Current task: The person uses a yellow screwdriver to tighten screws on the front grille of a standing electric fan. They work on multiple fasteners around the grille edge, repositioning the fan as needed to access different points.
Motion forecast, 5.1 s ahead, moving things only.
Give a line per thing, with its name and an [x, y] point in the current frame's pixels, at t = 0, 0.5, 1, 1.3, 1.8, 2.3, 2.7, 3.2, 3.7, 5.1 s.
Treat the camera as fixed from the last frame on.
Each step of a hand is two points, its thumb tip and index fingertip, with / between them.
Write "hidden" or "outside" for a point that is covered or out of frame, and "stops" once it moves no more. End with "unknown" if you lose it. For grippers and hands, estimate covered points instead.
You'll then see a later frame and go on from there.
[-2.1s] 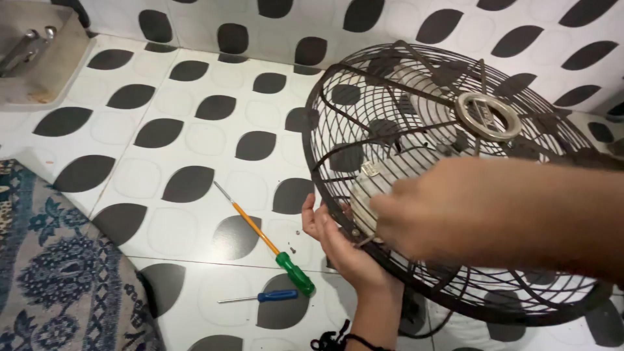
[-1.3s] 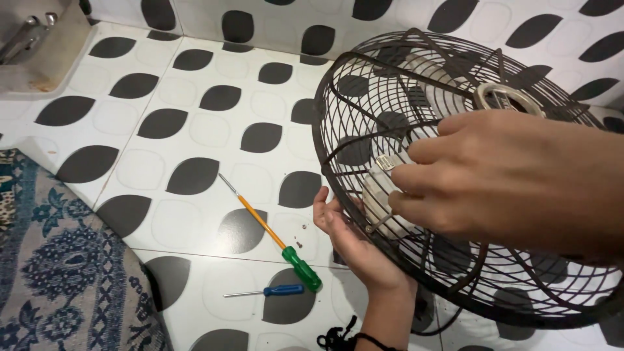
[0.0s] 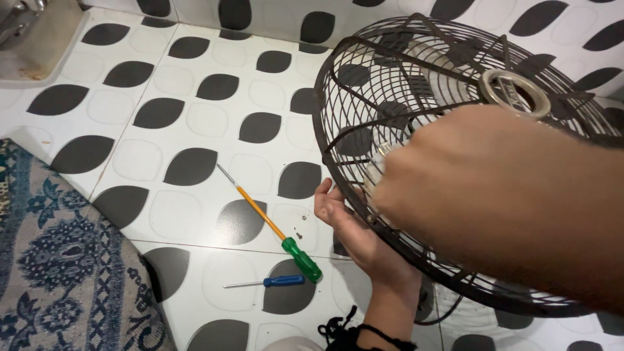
yellow screwdriver: [405, 199] [407, 199] [410, 200] [388, 207] [392, 213] [409, 201] [394, 203] [406, 207] [399, 209] [381, 212]
left hand: [323, 205]/[331, 172] [330, 207]/[350, 180] [323, 207]/[338, 180] [329, 202]/[347, 177] [328, 205]/[344, 189] [325, 202]/[343, 186] [321, 214]/[346, 186] [323, 201]/[345, 186] stops
right hand: [450, 216]/[451, 208] [419, 209]/[431, 180] [453, 198]/[468, 192] [458, 203]/[466, 194] [460, 213]/[429, 181] [478, 210]/[491, 199] [453, 189]/[459, 163] [424, 214]/[492, 198] [463, 211]/[449, 200] [464, 200]/[461, 180]

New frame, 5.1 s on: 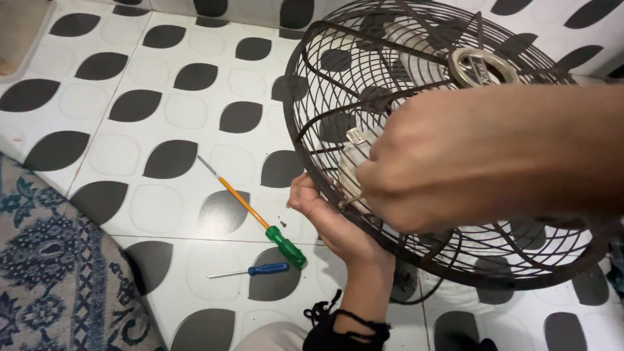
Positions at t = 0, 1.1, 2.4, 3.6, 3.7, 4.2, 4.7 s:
yellow screwdriver: [357, 198] [363, 196] hidden [362, 194] [366, 189] [375, 180] [382, 177]
left hand: [290, 196]/[319, 173] [297, 185]/[324, 172] [347, 177]/[335, 168] [290, 197]/[327, 172] stops
right hand: [438, 183]/[435, 163] [451, 209]/[456, 198] [420, 187]/[431, 167] [438, 183]/[435, 171] [421, 175]/[397, 157] [398, 176]/[426, 163] [402, 178]/[422, 170]

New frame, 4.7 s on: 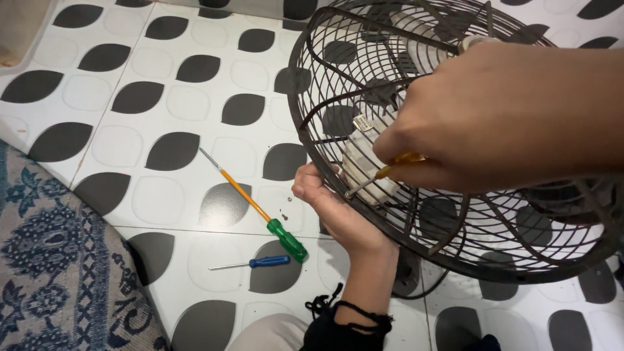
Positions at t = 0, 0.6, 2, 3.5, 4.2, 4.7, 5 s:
yellow screwdriver: [388, 170] [359, 191] [314, 218] [339, 191] [339, 187] stops
black wire fan grille: [458, 128] [461, 127] [462, 119] [483, 136] [485, 135] [484, 135] [489, 135]
left hand: [289, 187]/[329, 162] [295, 187]/[332, 162] [315, 183]/[341, 163] [354, 219]/[338, 195] [350, 213]/[341, 195] [353, 212]/[342, 198] [342, 210]/[331, 200]
right hand: [409, 171]/[431, 162] [435, 188]/[452, 169] [343, 199]/[321, 184] [368, 201]/[348, 182] [366, 201]/[348, 181] [366, 200]/[345, 179] [365, 199]/[343, 177]

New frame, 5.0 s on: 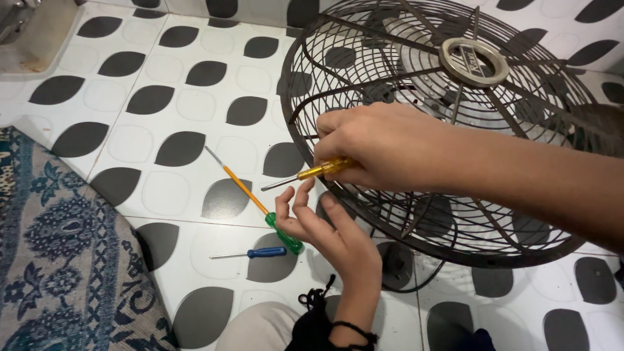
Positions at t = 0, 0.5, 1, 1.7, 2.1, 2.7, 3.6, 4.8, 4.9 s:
left hand: [325, 197]/[315, 189] [333, 197]/[325, 181] [322, 189]/[328, 175] [327, 198]/[321, 180] [324, 197]/[319, 181] [328, 193]/[328, 176] [334, 192]/[325, 190] stops

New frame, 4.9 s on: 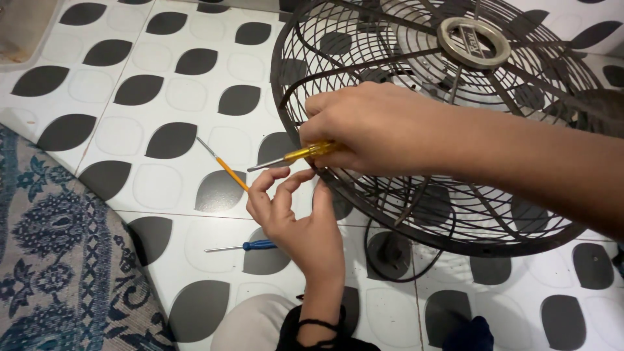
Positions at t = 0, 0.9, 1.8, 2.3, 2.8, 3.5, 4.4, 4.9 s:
black wire fan grille: [441, 109] [438, 111] [438, 110] [439, 111] [439, 113] [449, 108] [471, 122] [475, 117]
left hand: [323, 183]/[314, 179] [324, 191]/[315, 178] [322, 186]/[312, 172] [327, 191]/[320, 179] [321, 185]/[317, 173] [282, 190]/[280, 188] [322, 196]/[315, 184] [318, 188]/[318, 180]
right hand: [322, 170]/[313, 149] [319, 172]/[316, 152] [319, 169]/[318, 150] [321, 170]/[318, 150] [323, 170]/[314, 152] [320, 169]/[312, 151] [326, 173]/[326, 164] [320, 176]/[319, 164]

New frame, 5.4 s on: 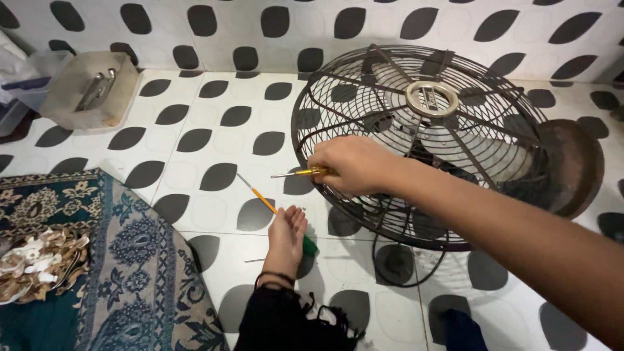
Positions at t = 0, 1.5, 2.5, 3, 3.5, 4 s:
yellow screwdriver: [307, 172] [401, 214] [568, 134] [410, 214] [408, 259] [398, 209]
black wire fan grille: [419, 144] [406, 130] [398, 232] [412, 228] [414, 159] [420, 156]
left hand: [279, 211]/[295, 209] [293, 212]/[290, 198] [335, 190]/[306, 148] [267, 285]/[198, 264] [328, 245]/[334, 234] [338, 239]/[337, 226]
right hand: [321, 183]/[323, 177] [444, 206]/[405, 192] [518, 150]/[528, 126] [398, 242]/[400, 200] [419, 297]/[381, 205] [416, 252]/[392, 185]

